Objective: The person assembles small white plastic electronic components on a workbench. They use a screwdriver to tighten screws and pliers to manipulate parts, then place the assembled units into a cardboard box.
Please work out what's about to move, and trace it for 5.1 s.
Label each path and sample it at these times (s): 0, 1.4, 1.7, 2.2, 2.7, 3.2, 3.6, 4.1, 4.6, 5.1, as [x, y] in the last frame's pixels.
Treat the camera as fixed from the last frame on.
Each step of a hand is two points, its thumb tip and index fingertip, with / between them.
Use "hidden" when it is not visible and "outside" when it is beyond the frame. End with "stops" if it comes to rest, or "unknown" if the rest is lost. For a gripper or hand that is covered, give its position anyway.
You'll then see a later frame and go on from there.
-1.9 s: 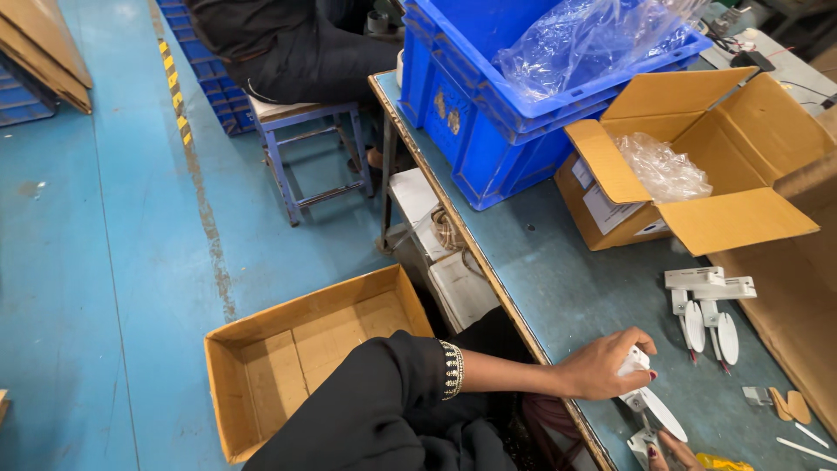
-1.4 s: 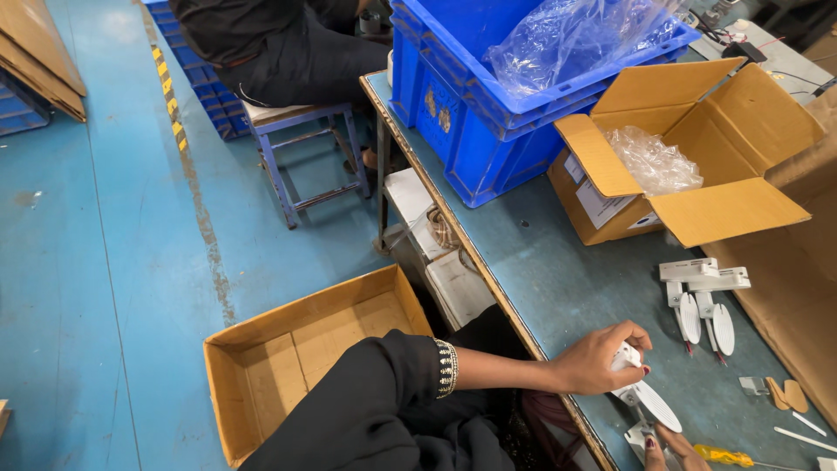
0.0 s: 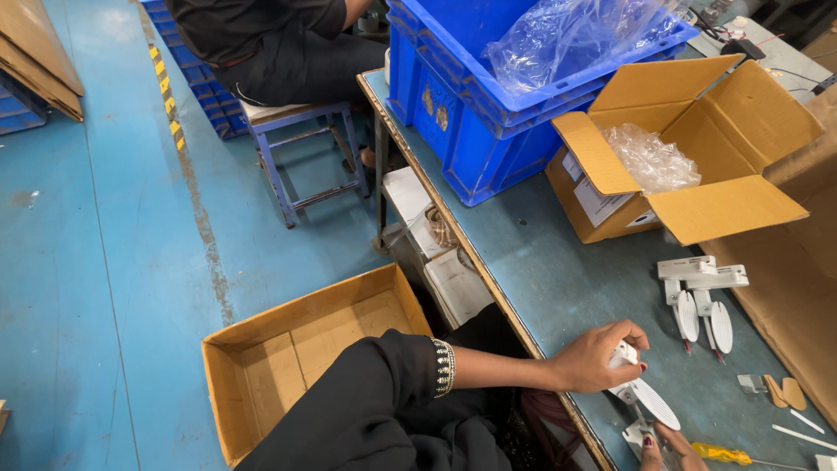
right hand: [649, 427]/[660, 421] [649, 430]/[659, 427] [651, 434]/[659, 429] [652, 431]/[661, 425] [647, 421]/[655, 405] [646, 419]/[655, 404] [645, 418]/[655, 405] [644, 419]/[654, 405] [643, 419]/[651, 403] [644, 423]/[654, 413]

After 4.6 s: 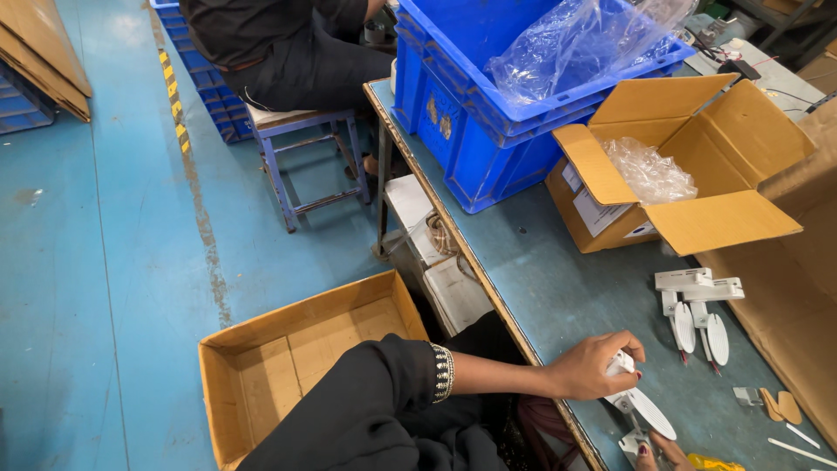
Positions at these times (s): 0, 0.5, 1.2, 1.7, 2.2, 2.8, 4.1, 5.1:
white light fixture assembly with round vented plate and driver box: [638, 407] [636, 409] [626, 415] [621, 412] [615, 403] [626, 412] [641, 400] [643, 406]
left hand: [636, 379]/[633, 361] [634, 380]/[632, 362] [617, 378]/[621, 363] [612, 379]/[617, 365] [605, 376]/[608, 361] [597, 409]/[611, 394] [637, 446]/[633, 426] [636, 443]/[639, 425]
right hand: [636, 431]/[645, 415] [637, 436]/[648, 426] outside/[650, 467] [627, 460]/[639, 450] [621, 447]/[628, 444] [620, 453]/[634, 447] [656, 435]/[671, 429] [632, 443]/[656, 443]

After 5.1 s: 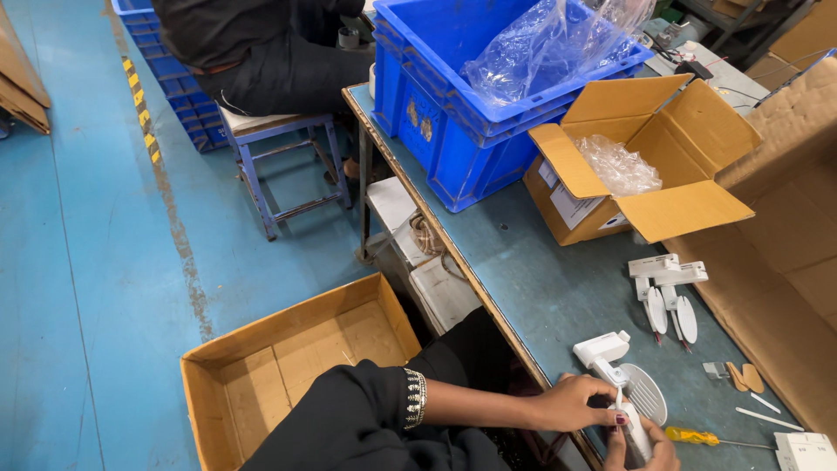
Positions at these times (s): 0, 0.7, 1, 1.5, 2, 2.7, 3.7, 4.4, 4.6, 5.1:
white light fixture assembly with round vented plate and driver box: [625, 389] [622, 387] [622, 387] [620, 388] [605, 392] outside hidden hidden hidden hidden
white track adapter with round vented plate and wires: [651, 296] [651, 296] [651, 296] [651, 296] [651, 296] [651, 296] [655, 292] [587, 348] [602, 349] [614, 335]
white rectangular LED driver box: [789, 457] [789, 457] [789, 457] [789, 457] [789, 457] [789, 457] [799, 470] outside outside outside
left hand: [621, 423]/[622, 406] [615, 420]/[614, 407] [607, 416]/[618, 403] [611, 417]/[613, 404] [566, 393]/[578, 399] [579, 412]/[576, 413] [654, 311]/[670, 319] [599, 346]/[619, 365] [605, 352]/[633, 347] [612, 377]/[633, 368]
right hand: [617, 425]/[639, 424] [620, 424]/[635, 407] [613, 424]/[631, 410] [617, 429]/[634, 409] [595, 438]/[634, 421] outside outside outside outside [678, 470]/[676, 446]

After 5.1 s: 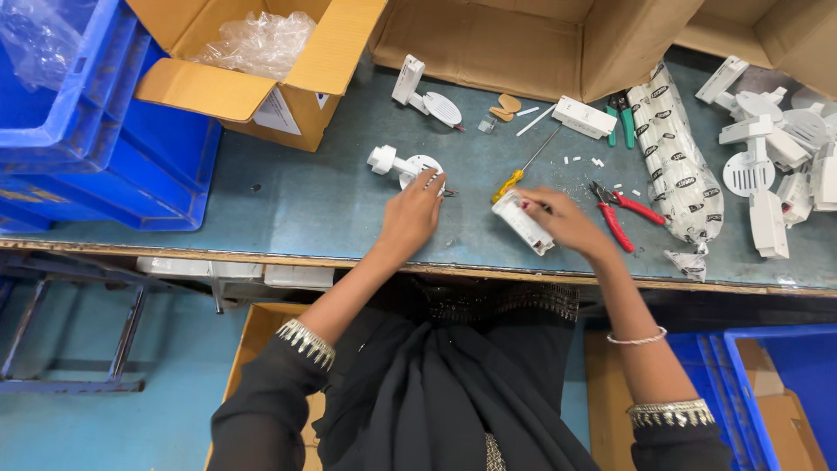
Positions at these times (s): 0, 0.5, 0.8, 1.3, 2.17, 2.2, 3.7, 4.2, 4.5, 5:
white track adapter with round vented plate and wires: [411, 170] [406, 186] [408, 205] [410, 198] [414, 187] [413, 187] [394, 209] [395, 215] [410, 210] [417, 200]
white rectangular LED driver box: [524, 222] [528, 231] [528, 231] [528, 231] hidden hidden [495, 223] [485, 234] stops
yellow-handled screwdriver: [519, 173] [519, 173] [519, 173] [519, 173] [519, 173] [519, 173] [519, 173] [516, 169] [562, 128] [553, 189]
left hand: [439, 197]/[444, 177] [445, 208]/[444, 201] [448, 218]/[445, 211] [451, 214]/[450, 208] [456, 207]/[449, 197] [456, 207]/[448, 197] [442, 226]/[440, 219] [437, 232]/[435, 224] [444, 232]/[449, 221] [449, 226]/[455, 218]
right hand: [523, 206]/[511, 192] [467, 209]/[465, 194] [462, 205]/[459, 199] [463, 207]/[459, 197] [473, 199]/[469, 193] [473, 198]/[469, 193] [500, 226]/[504, 207] [510, 193]/[494, 173] [563, 126]/[566, 127] [674, 147]/[606, 204]

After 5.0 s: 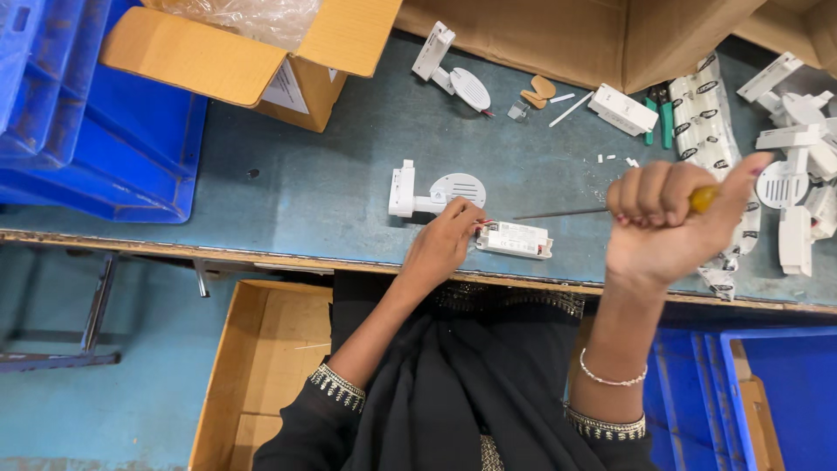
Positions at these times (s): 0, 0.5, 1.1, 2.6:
yellow-handled screwdriver: [615, 209] [569, 209] [567, 210] [571, 220]
right hand: [775, 180]/[673, 232] [678, 162]/[624, 227] [672, 161]/[625, 227] [648, 172]/[622, 222]

